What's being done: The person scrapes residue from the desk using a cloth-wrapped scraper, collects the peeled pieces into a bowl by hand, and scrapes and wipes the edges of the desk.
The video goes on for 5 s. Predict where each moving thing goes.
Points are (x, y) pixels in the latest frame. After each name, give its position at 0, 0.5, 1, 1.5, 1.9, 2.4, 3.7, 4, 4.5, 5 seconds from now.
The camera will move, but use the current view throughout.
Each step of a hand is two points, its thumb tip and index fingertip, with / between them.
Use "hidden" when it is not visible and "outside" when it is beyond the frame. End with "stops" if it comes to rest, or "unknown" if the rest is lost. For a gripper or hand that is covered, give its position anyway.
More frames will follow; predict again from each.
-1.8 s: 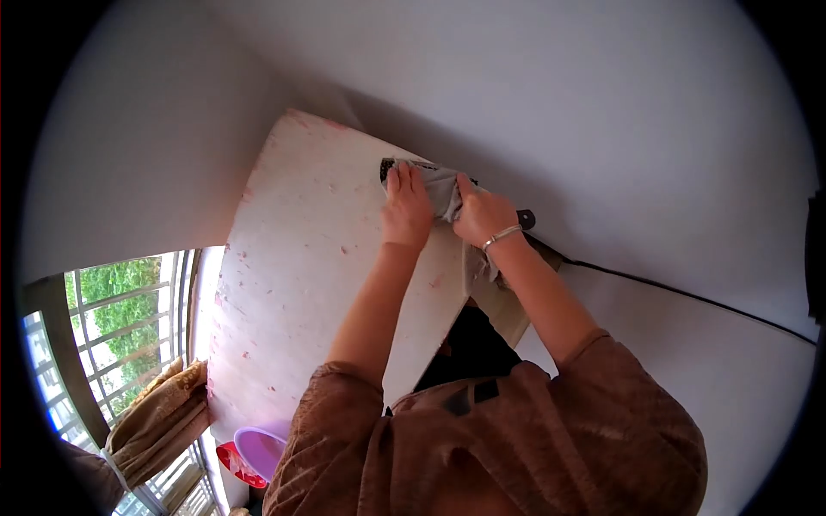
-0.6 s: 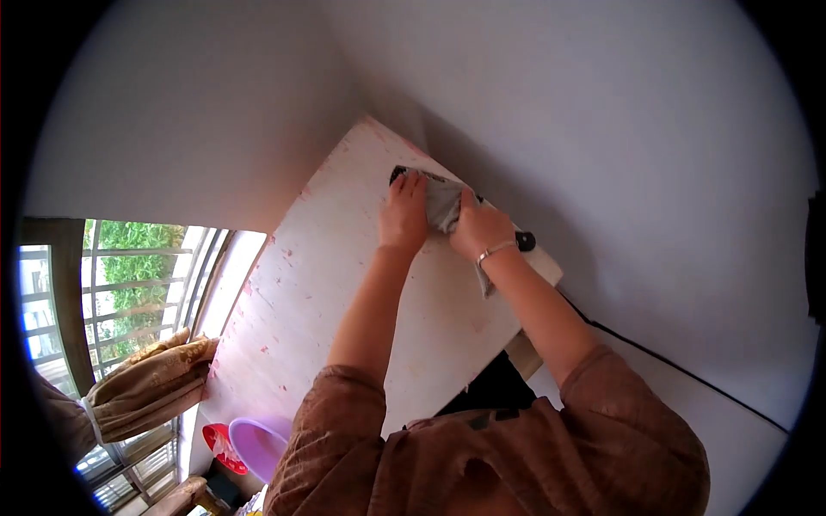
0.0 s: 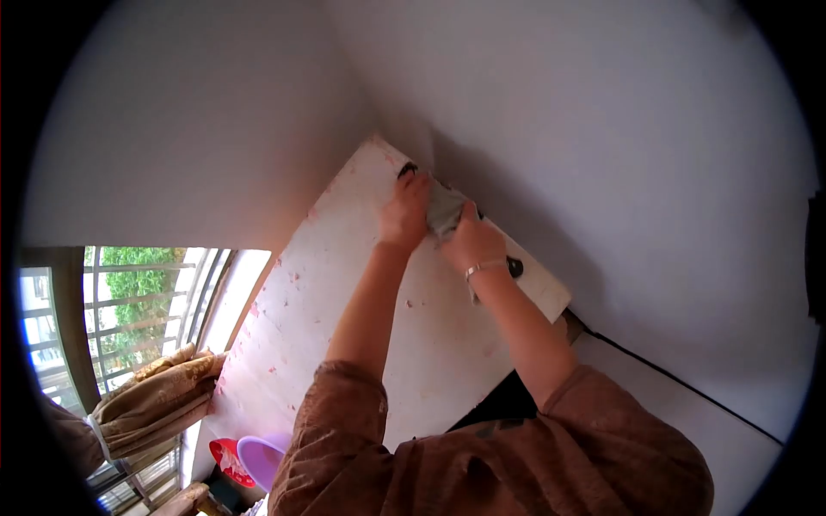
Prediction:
black-handled cleaver wrapped in grey cloth: (445, 208) (444, 204) (438, 211) (426, 198) (414, 200) (403, 181) (410, 179) (408, 175) (384, 227) (358, 208)
left hand: (418, 205)/(427, 182) (416, 199)/(429, 177) (410, 212)/(417, 188) (399, 201)/(405, 172) (390, 209)/(389, 182) (378, 186)/(382, 161) (384, 181)/(388, 158) (381, 173)/(387, 151) (362, 241)/(354, 210) (335, 220)/(332, 195)
right hand: (451, 240)/(472, 203) (452, 234)/(471, 197) (455, 236)/(467, 194) (444, 227)/(454, 185) (438, 214)/(439, 173) (426, 200)/(428, 164) (431, 200)/(436, 162) (424, 197)/(432, 159) (413, 244)/(401, 205) (379, 225)/(381, 187)

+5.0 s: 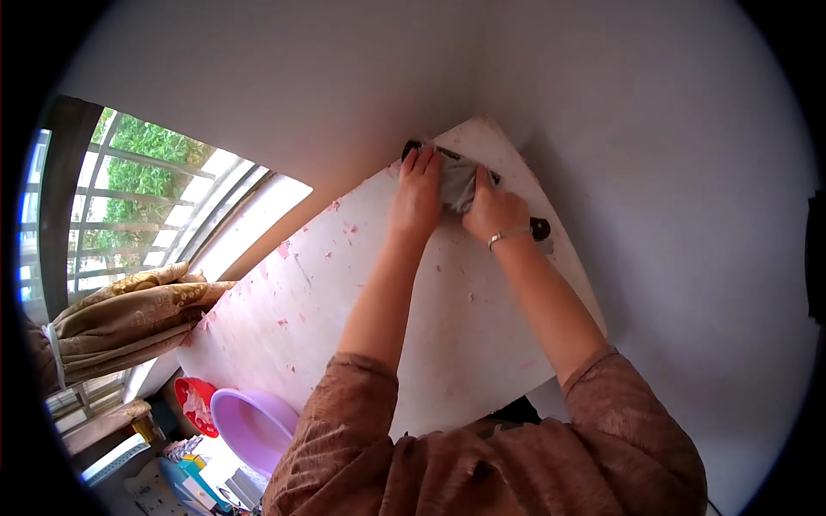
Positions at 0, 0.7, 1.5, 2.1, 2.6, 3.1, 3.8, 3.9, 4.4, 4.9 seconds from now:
black-handled cleaver wrapped in grey cloth: (457, 181) (446, 220) (421, 212) (420, 234) (418, 231) (423, 229) (423, 229) (423, 229) (400, 251) (314, 269)
left hand: (427, 183)/(433, 156) (420, 224)/(421, 194) (395, 222)/(390, 194) (394, 253)/(383, 221) (407, 271)/(385, 234) (391, 224)/(388, 216) (394, 226)/(391, 218) (402, 227)/(395, 218) (380, 277)/(372, 246) (297, 286)/(284, 272)
right hand: (476, 208)/(488, 170) (476, 238)/(474, 195) (453, 222)/(443, 185) (449, 242)/(434, 196) (393, 162)/(391, 149) (418, 145)/(420, 140) (453, 139)/(453, 136) (459, 151)/(459, 148) (448, 265)/(426, 234) (350, 271)/(323, 251)

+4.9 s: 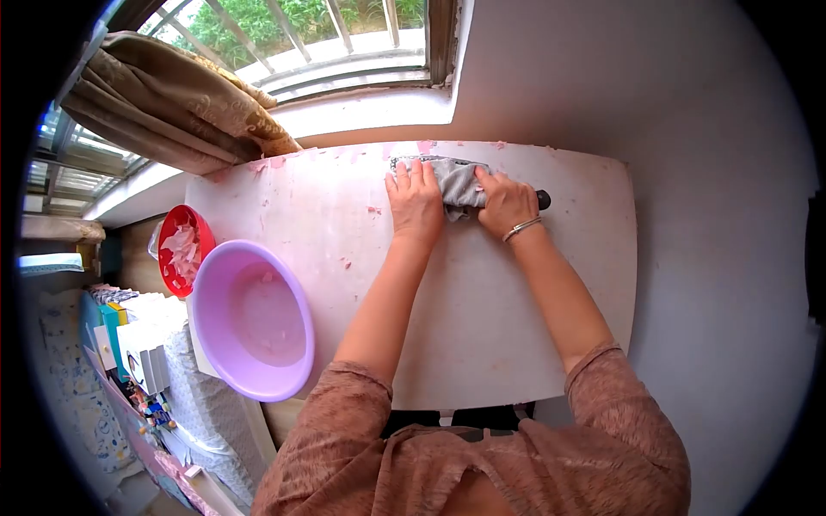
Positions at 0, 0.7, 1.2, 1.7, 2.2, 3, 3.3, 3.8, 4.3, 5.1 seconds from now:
black-handled cleaver wrapped in grey cloth: (458, 182) (458, 189) (449, 212) (445, 218) (424, 183) (426, 181) (399, 176) (400, 193) (382, 165) (378, 185)
left hand: (428, 186)/(424, 165) (428, 186)/(424, 170) (421, 216)/(414, 191) (413, 223)/(412, 197) (394, 182)/(392, 167) (396, 179)/(390, 164) (365, 179)/(361, 162) (363, 194)/(363, 174) (348, 171)/(346, 154) (340, 189)/(342, 170)
right hand: (491, 205)/(479, 172) (490, 206)/(480, 181) (483, 235)/(474, 194) (470, 251)/(459, 212) (454, 203)/(445, 169) (457, 204)/(445, 169) (427, 192)/(413, 159) (426, 209)/(411, 175) (408, 177)/(392, 148) (397, 199)/(390, 172)

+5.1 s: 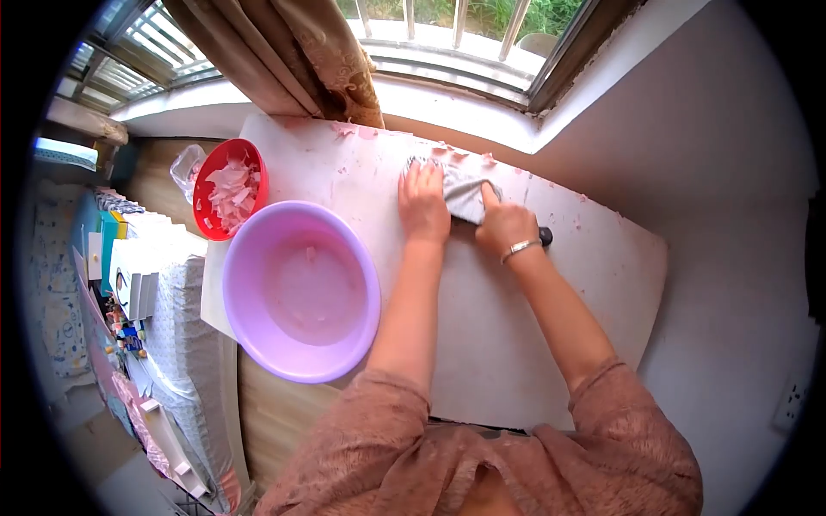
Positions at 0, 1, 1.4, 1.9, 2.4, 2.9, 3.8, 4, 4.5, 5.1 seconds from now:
black-handled cleaver wrapped in grey cloth: (465, 195) (434, 169) (434, 168) (433, 216) stops
bunch of pink paper scraps: hidden (411, 138) (411, 138) (411, 138) (435, 137) (420, 130) (370, 121) (352, 127) (289, 155) (215, 200)
pink paper strip: hidden (487, 159) (487, 159) (487, 159) (450, 148) (496, 151) (455, 148) (396, 154) (473, 226) hidden
left hand: (433, 187)/(440, 169) (406, 169)/(405, 150) (406, 166)/(406, 149) (410, 200)/(401, 169) (434, 138)/(432, 135) (425, 124)/(419, 126) (368, 115)/(366, 122) (354, 134)/(344, 130) (254, 181)/(266, 180) (190, 194)/(193, 184)
right hand: (489, 219)/(488, 190) (462, 191)/(460, 171) (460, 190)/(460, 166) (461, 242)/(460, 225) (446, 152)/(449, 148) (502, 125)/(497, 132) (459, 133)/(450, 130) (405, 148)/(396, 143) (461, 228)/(462, 210) (250, 174)/(252, 165)

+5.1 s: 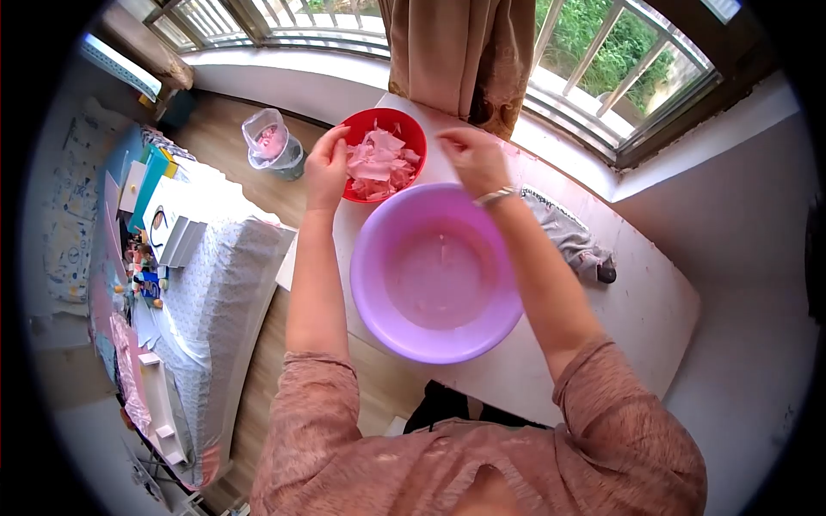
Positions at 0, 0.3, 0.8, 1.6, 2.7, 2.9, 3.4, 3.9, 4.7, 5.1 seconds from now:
black-handled cleaver wrapped in grey cloth: (560, 235) (555, 228) (565, 221) (659, 278) (503, 225) (508, 207) (518, 182) (514, 187) (503, 178) (497, 177)
purple plastic basin: (439, 272) (439, 272) (453, 279) (598, 345) (622, 340) stops
left hand: (342, 142)/(345, 133) (357, 196)/(356, 186) (382, 252)/(370, 248) (555, 340)/(546, 332) (480, 221)/(491, 202) (486, 197)/(495, 177) (498, 171)/(504, 155) (496, 174)/(503, 159) (484, 170)/(490, 153) (475, 171)/(484, 152)
right hand: (445, 148)/(445, 140) (567, 267)/(584, 240) (591, 261)/(594, 240) (691, 306)/(708, 284) (522, 247)/(525, 218) (526, 227)/(529, 200) (537, 201)/(537, 174) (534, 203)/(535, 181) (522, 197)/(522, 172) (514, 200)/(518, 171)

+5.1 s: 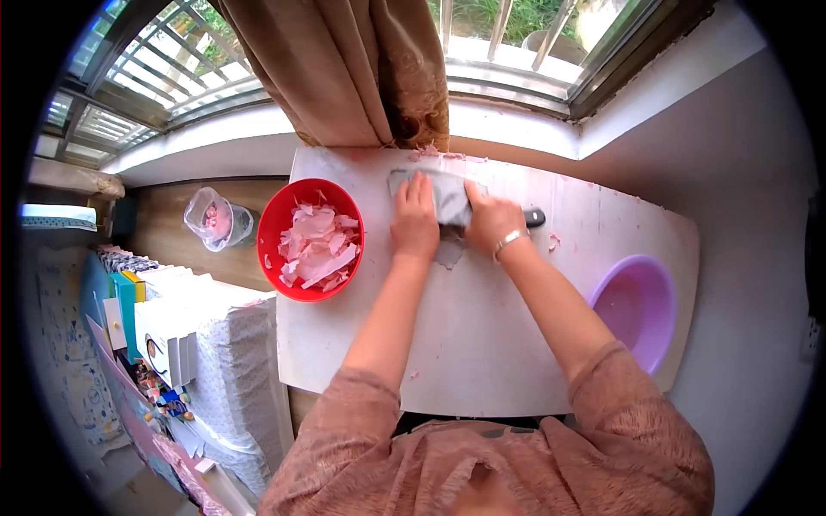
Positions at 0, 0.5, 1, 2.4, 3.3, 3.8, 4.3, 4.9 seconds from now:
black-handled cleaver wrapped in grey cloth: (449, 200) (440, 192) (450, 217) (447, 215) (458, 216) (490, 195) (487, 186) (481, 182)
clump of pink paper peelings: (431, 154) (431, 154) hidden (480, 147) hidden hidden hidden hidden
left hand: (423, 203)/(425, 179) (414, 198)/(417, 171) (415, 225)/(419, 195) (420, 241)/(423, 207) (435, 237)/(432, 202) (464, 195)/(463, 176) (462, 186)/(462, 168) (454, 184)/(454, 167)
right hand: (476, 220)/(470, 185) (468, 210)/(461, 178) (462, 204)/(468, 180) (480, 133)/(475, 132) (477, 246)/(479, 207) (516, 213)/(511, 188) (513, 203)/(513, 190) (505, 198)/(505, 184)

